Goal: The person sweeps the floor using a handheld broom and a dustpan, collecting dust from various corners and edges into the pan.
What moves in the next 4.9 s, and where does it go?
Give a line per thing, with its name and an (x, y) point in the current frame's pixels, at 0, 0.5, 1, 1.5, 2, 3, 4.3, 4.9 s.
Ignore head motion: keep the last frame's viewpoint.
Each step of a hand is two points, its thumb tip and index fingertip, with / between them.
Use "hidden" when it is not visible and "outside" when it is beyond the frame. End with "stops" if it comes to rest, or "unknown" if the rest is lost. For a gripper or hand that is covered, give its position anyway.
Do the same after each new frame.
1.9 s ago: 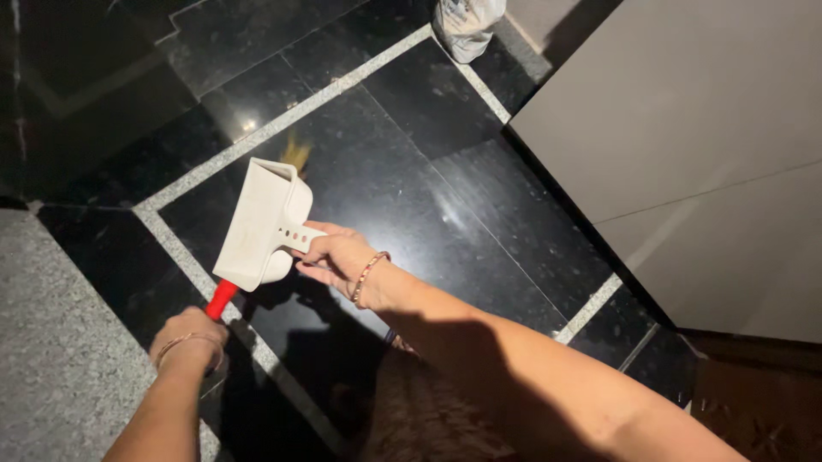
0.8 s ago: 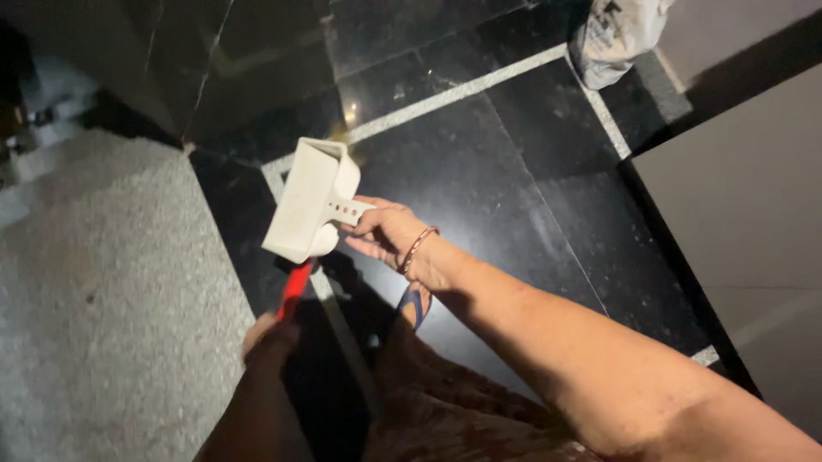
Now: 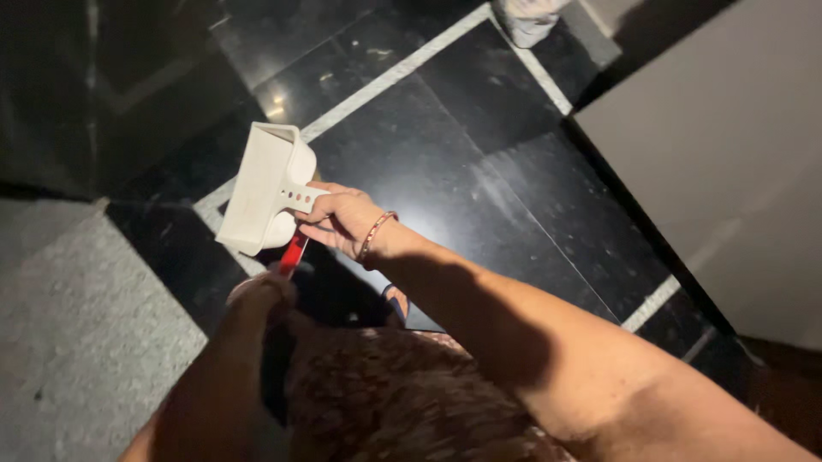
white plastic dustpan: (267, 190) (280, 134) (279, 127) (189, 130) (251, 121) (276, 98) (297, 76) (292, 62)
straw broom with red handle: (295, 250) (193, 233) (262, 216) (104, 291) (190, 178) (181, 158) (177, 191) (228, 158)
left hand: (273, 285)/(268, 284) (201, 311)/(193, 328) (238, 266)/(229, 270) (79, 385)/(69, 392) (197, 215)/(193, 217) (100, 240)/(86, 243) (98, 267)/(101, 273) (206, 205)/(194, 206)
right hand: (312, 214)/(299, 186) (320, 172)/(316, 140) (319, 168)/(311, 138) (245, 163)/(234, 135) (297, 167)/(290, 136) (319, 141)/(311, 112) (335, 114)/(328, 84) (325, 109)/(323, 83)

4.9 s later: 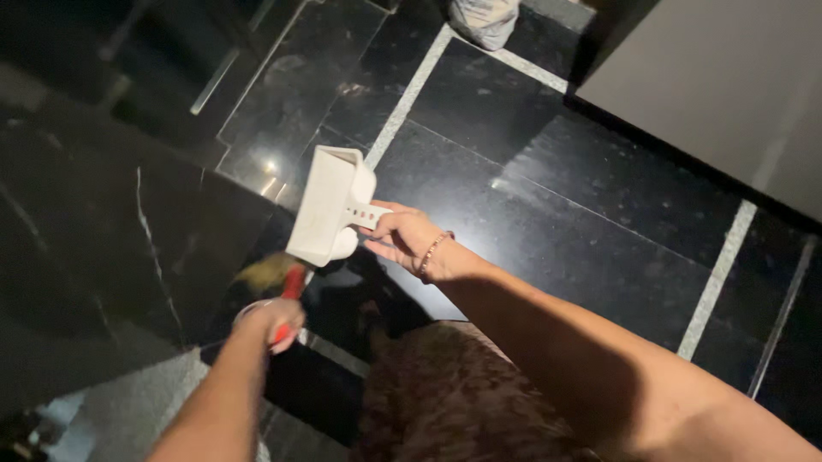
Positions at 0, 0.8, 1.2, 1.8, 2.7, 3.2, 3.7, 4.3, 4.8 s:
white plastic dustpan: (331, 207) (388, 187) (410, 170) (458, 170) (477, 304) (458, 256) (439, 265) (428, 247) (408, 232)
straw broom with red handle: (290, 282) (276, 174) (309, 135) (363, 151) (384, 260) (371, 263) (344, 254) (342, 288) (334, 207)
left hand: (289, 332)/(280, 338) (296, 202)/(283, 200) (263, 197)/(256, 194) (294, 183)/(268, 180) (348, 250)/(339, 233) (347, 264)/(347, 249) (298, 217)/(300, 212) (276, 227)/(271, 219) (273, 206)/(259, 192)
right hand: (376, 235)/(361, 207) (405, 225)/(409, 195) (424, 221)/(431, 188) (450, 295)/(469, 252) (427, 409)/(463, 383) (405, 349)/(436, 324) (380, 362)/(407, 333) (376, 325)/(405, 308) (358, 328)/(391, 309)

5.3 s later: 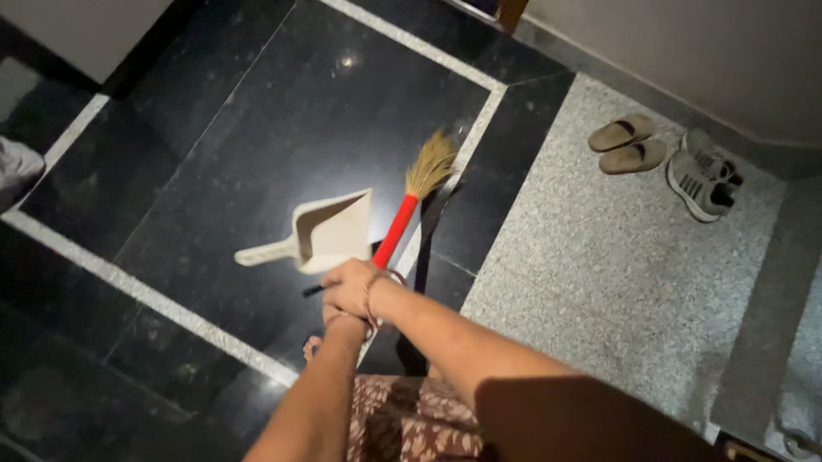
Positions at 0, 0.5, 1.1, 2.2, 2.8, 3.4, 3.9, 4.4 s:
white plastic dustpan: (327, 235) (376, 228) (376, 228) (374, 215) (359, 154) (340, 116) (345, 81) (313, 23)
straw broom with red handle: (403, 216) (381, 207) (314, 221) (307, 214) (301, 175) (275, 87) (267, 80) (228, 30)
left hand: (359, 292)/(349, 288) (340, 294)/(332, 308) (330, 301)/(325, 310) (329, 313)/(311, 302) (304, 261)/(312, 255) (236, 12)/(288, 60) (213, 32)/(266, 57) outside
right hand: (328, 290)/(320, 275) (366, 262)/(363, 251) (336, 273)/(341, 265) (349, 239)/(353, 218) (381, 165)/(379, 158) (365, 110)/(355, 101) (374, 63)/(359, 57) (366, 2)/outside

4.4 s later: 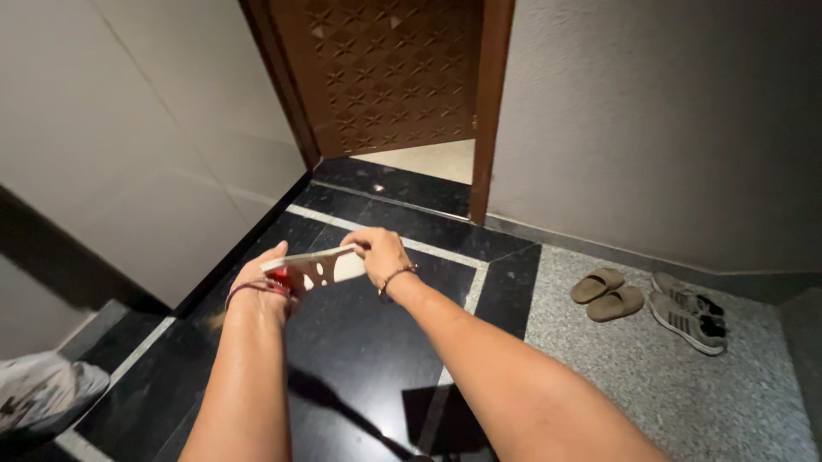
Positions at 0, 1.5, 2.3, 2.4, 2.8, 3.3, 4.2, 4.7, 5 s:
white plastic dustpan: (326, 267) (333, 269) (400, 315) (389, 314) (353, 325) (350, 345) (331, 369) (347, 341) (322, 319)
straw broom with red handle: (276, 276) (376, 349) (355, 389) (305, 389) (227, 414) (463, 410) outside outside (296, 403)
left hand: (279, 242)/(279, 260) (375, 375)/(366, 369) (342, 431)/(331, 445) (295, 440)/(278, 457) (234, 442)/(236, 461) outside outside outside (292, 448)/(287, 452)
right hand: (358, 250)/(346, 242) (363, 304)/(358, 300) (437, 361)/(431, 354) (428, 362)/(423, 355) (398, 364)/(393, 358) (385, 393)/(382, 383) (373, 416)/(369, 403) (391, 389)/(387, 375) (369, 364)/(363, 352)

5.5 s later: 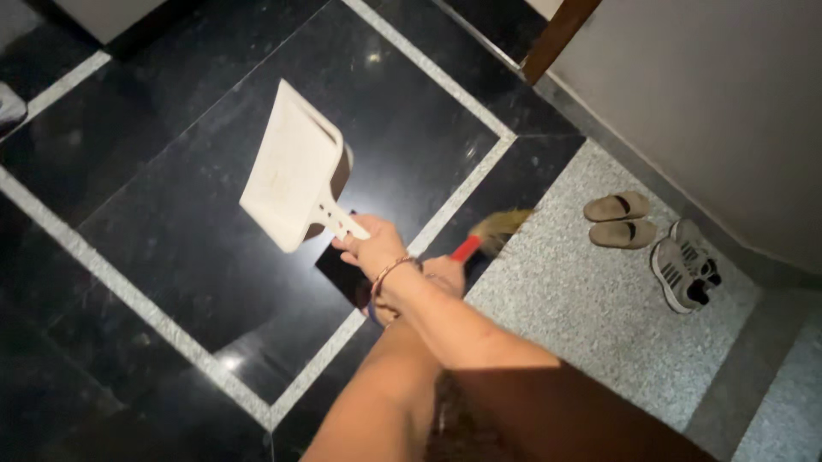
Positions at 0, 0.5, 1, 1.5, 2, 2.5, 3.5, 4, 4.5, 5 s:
white plastic dustpan: (297, 168) (249, 66) (278, 63) (279, 54) (283, 30) (282, 62) (103, 52) (27, 41) (33, 17) outside
straw broom with red handle: (470, 246) (230, 205) (427, 138) (352, 114) (262, 149) (402, 158) (274, 138) (150, 132) (267, 26) (126, 100)
left hand: (442, 259)/(431, 264) (238, 234)/(229, 245) (391, 181)/(385, 187) (323, 175)/(317, 191) (298, 201)/(278, 204) (390, 181)/(389, 188) (266, 157)/(271, 166) (160, 136)/(166, 155) (250, 79)/(256, 91) (145, 111)/(166, 127)
right hand: (344, 233)/(341, 216) (309, 151)/(304, 138) (320, 130)/(318, 119) (329, 115)/(322, 106) (344, 86)/(334, 77) (357, 89)/(345, 89) (196, 66)/(188, 70) (129, 56)/(122, 61) (131, 26)/(124, 31) outside

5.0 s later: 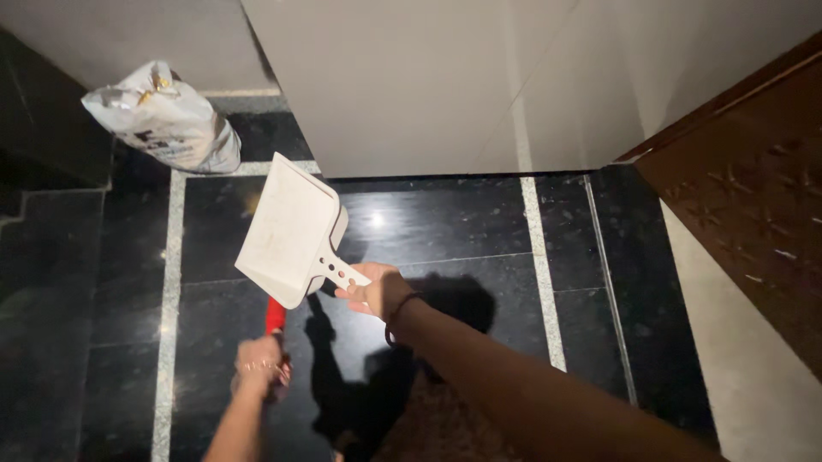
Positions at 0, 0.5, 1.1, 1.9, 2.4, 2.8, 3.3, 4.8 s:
white plastic dustpan: (292, 232) (295, 219) (310, 217) (202, 115) (202, 91) (181, 73) (204, 1) (184, 114)
straw broom with red handle: (276, 312) (400, 260) (308, 298) (213, 220) (213, 203) (218, 187) hidden (241, 208)
left hand: (280, 337)/(284, 357) (339, 342)/(327, 348) (307, 320)/(299, 334) (190, 231)/(182, 238) (160, 222)/(141, 220) (159, 175)/(169, 176) (190, 65)/(196, 71) (224, 246)/(212, 250)
right hand: (351, 288)/(341, 274) (348, 285)/(339, 267) (359, 273)/(348, 261) (242, 189)/(245, 178) (229, 166)/(231, 153) (201, 153)/(207, 141) (188, 76)/(201, 68) (204, 195)/(207, 176)

